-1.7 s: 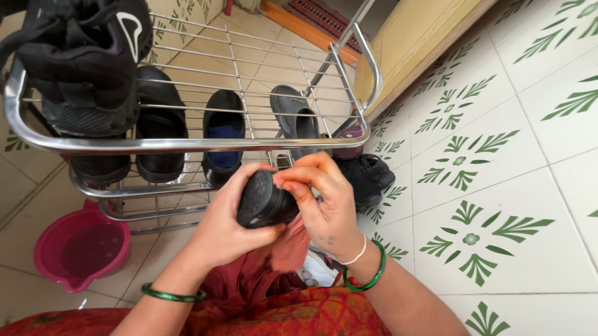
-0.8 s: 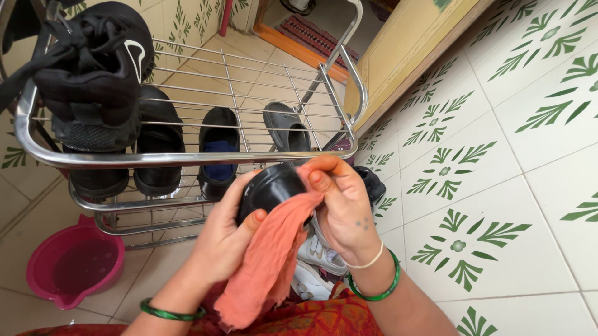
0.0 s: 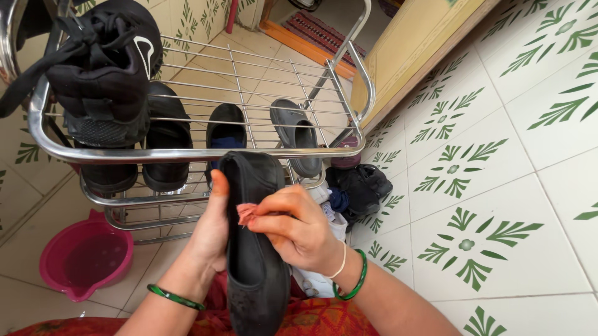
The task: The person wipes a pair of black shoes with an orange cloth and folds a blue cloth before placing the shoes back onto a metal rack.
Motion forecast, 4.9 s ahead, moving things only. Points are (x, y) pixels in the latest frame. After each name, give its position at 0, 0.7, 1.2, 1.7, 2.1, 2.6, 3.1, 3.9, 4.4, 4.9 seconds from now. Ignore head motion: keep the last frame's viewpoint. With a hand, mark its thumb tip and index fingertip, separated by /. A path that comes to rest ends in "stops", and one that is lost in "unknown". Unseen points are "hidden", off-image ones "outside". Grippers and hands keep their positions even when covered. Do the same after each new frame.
black slip-on shoe: (254, 247) (238, 250) (238, 244) (237, 253) (237, 251) (244, 250) (231, 225) (205, 159) (239, 174) (239, 126)
orange cloth: (248, 214) (251, 208) (269, 221) (241, 215) (242, 214) (273, 231) (233, 260) (290, 276) (349, 239) (234, 244)
left hand: (210, 174)/(266, 197) (240, 178)/(265, 182) (257, 190)/(264, 195) (258, 193)/(265, 187) (249, 196)/(258, 187) (259, 200)/(271, 207) (238, 162)/(245, 152) (160, 171)/(250, 139) (210, 160)/(232, 134) (210, 161)/(272, 164)
right hand: (265, 211)/(257, 206) (266, 214)/(255, 203) (276, 200)/(266, 189) (255, 237)/(236, 223) (245, 244)/(228, 234) (276, 207)/(261, 198) (251, 254)/(236, 255) (294, 181)/(282, 166) (349, 221)/(339, 193) (251, 270)/(244, 193)

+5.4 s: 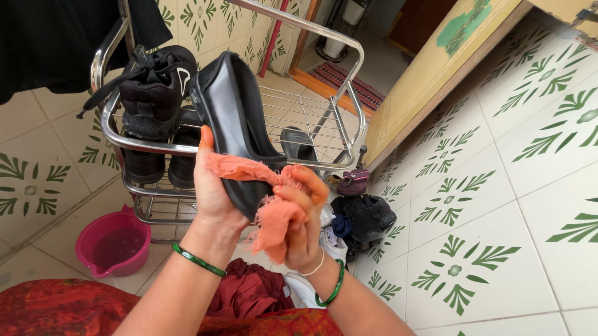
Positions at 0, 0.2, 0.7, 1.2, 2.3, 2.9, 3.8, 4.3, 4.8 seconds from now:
black slip-on shoe: (238, 135) (235, 141) (237, 128) (299, 187) (313, 212) (266, 152) (286, 231) (267, 237) (271, 221)
orange cloth: (274, 207) (278, 193) (280, 198) (324, 174) (350, 181) (286, 195) (311, 172) (258, 180) (283, 170)
left hand: (197, 132)/(264, 171) (205, 140)/(274, 163) (244, 136)/(246, 117) (297, 185)/(283, 161) (296, 179)/(302, 186) (272, 151)/(241, 124) (293, 180)/(305, 177) (269, 166)/(287, 168) (262, 158)/(287, 161)
right hand: (295, 221)/(279, 189) (305, 196)/(291, 173) (291, 190)/(284, 170) (327, 171)/(332, 152) (356, 155)/(347, 146) (286, 187)/(299, 157) (314, 161)/(310, 149) (284, 185)/(276, 167) (288, 176)/(293, 172)

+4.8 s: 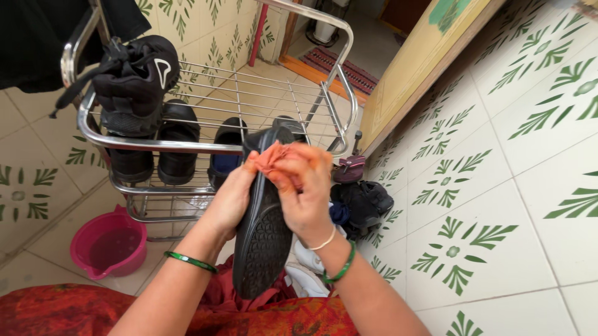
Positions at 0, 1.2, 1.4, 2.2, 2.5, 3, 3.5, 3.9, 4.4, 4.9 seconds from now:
black slip-on shoe: (264, 215) (245, 194) (244, 182) (242, 187) (240, 179) (246, 180) (245, 179) (228, 165) (244, 123) (233, 105)
orange cloth: (274, 162) (265, 182) (226, 206) (275, 224) (267, 233) (274, 249) (270, 253) (277, 207) (295, 219) (276, 223)
left hand: (252, 151)/(279, 153) (220, 146)/(249, 158) (226, 138)/(253, 148) (215, 138)/(244, 139) (220, 141)/(235, 128) (229, 143)/(243, 134) (219, 139)/(240, 127) (183, 120)/(244, 126) (187, 81)/(229, 74) (273, 124)/(253, 92)
right hand: (279, 169)/(284, 164) (259, 191)/(249, 176) (251, 207)/(231, 196) (258, 205)/(249, 193) (264, 195)/(253, 184) (268, 200)/(259, 193) (264, 200)/(253, 194) (273, 184)/(265, 178) (314, 153)/(300, 147) (309, 151)/(287, 143)

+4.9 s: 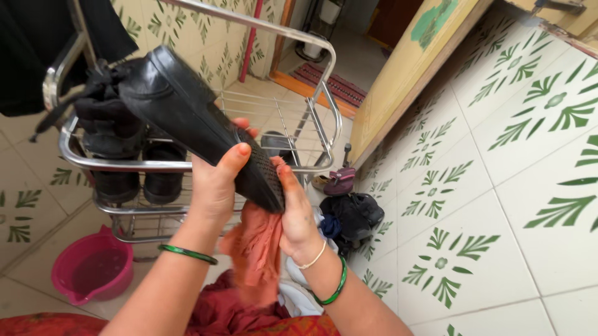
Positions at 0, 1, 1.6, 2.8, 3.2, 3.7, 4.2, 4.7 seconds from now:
black slip-on shoe: (206, 126) (277, 217) (266, 145) (228, 143) (222, 148) (218, 151) (235, 138) (221, 145)
orange cloth: (256, 243) (303, 208) (326, 182) (267, 128) (239, 172) (225, 161) (223, 171) (288, 156)
left hand: (247, 144)/(227, 111) (295, 226)/(281, 183) (257, 139)/(281, 137) (226, 185)/(210, 125) (226, 185)/(210, 123) (219, 190)/(209, 121) (219, 194)/(213, 126) (217, 166)/(200, 137)
right hand: (287, 168)/(266, 160) (319, 153)/(312, 140) (349, 130)/(352, 123) (280, 138)/(270, 125) (235, 146)/(237, 142) (229, 154)/(222, 143) (224, 183)/(210, 170) (314, 144)/(328, 124)

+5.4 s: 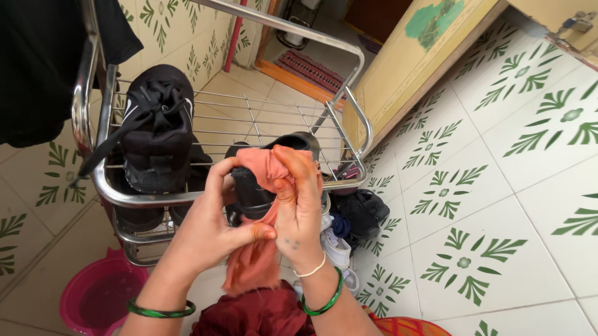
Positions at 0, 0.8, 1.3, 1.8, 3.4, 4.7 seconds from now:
black slip-on shoe: (256, 187) (266, 180) (261, 178) (266, 172) (244, 150) (242, 142)
orange cloth: (266, 173) (289, 156) (295, 186) (296, 185) (323, 171) (326, 167)
blue cloth: (340, 210) (340, 210) (340, 210) (340, 210) (340, 210) (353, 208)
dark red cloth: (252, 315) (252, 315) (252, 315) (252, 315) (252, 315) (265, 293)
left hand: (274, 238)/(238, 155) (265, 228)/(241, 184) (267, 219)/(225, 188) (269, 218)/(222, 186) (247, 175)/(221, 149) (239, 288)/(227, 285)
right hand: (276, 181)/(274, 156) (296, 169)/(286, 160) (314, 146)/(309, 137) (334, 127)/(329, 114) (318, 122)/(319, 126) (357, 198)/(356, 189)

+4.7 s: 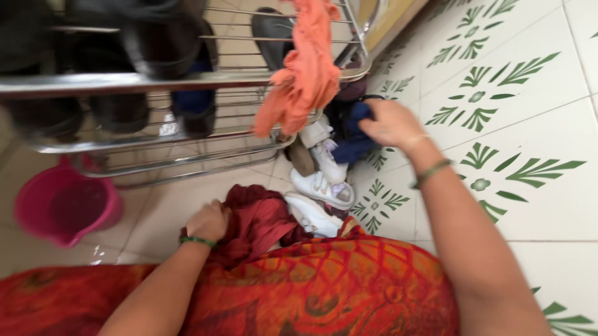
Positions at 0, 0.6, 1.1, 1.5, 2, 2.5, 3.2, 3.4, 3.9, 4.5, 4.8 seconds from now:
blue cloth: (353, 138) (280, 174) (299, 195) (292, 169) (316, 243) (266, 242) outside (335, 334) hidden (152, 302) (128, 259)
dark red cloth: (252, 222) (240, 225) (237, 217) (228, 190) (225, 228) (232, 246) stops
left hand: (226, 214)/(215, 210) (187, 200)/(182, 202) (224, 246)/(223, 229) (164, 179)/(175, 160) (166, 263)/(170, 259) (248, 239)/(245, 181) (296, 184)/(315, 156) (284, 168)/(302, 130) (258, 164)/(279, 114) (163, 148)/(156, 138) (148, 168)/(116, 137)
right hand: (364, 123)/(364, 111) (291, 188)/(293, 171) (292, 233)/(283, 220) (290, 177)/(288, 169) (315, 251)/(304, 247) (297, 177)/(266, 168) (450, 49)/(446, 2) outside (336, 128)/(331, 145) (291, 142)/(303, 116) (289, 132)/(295, 103)

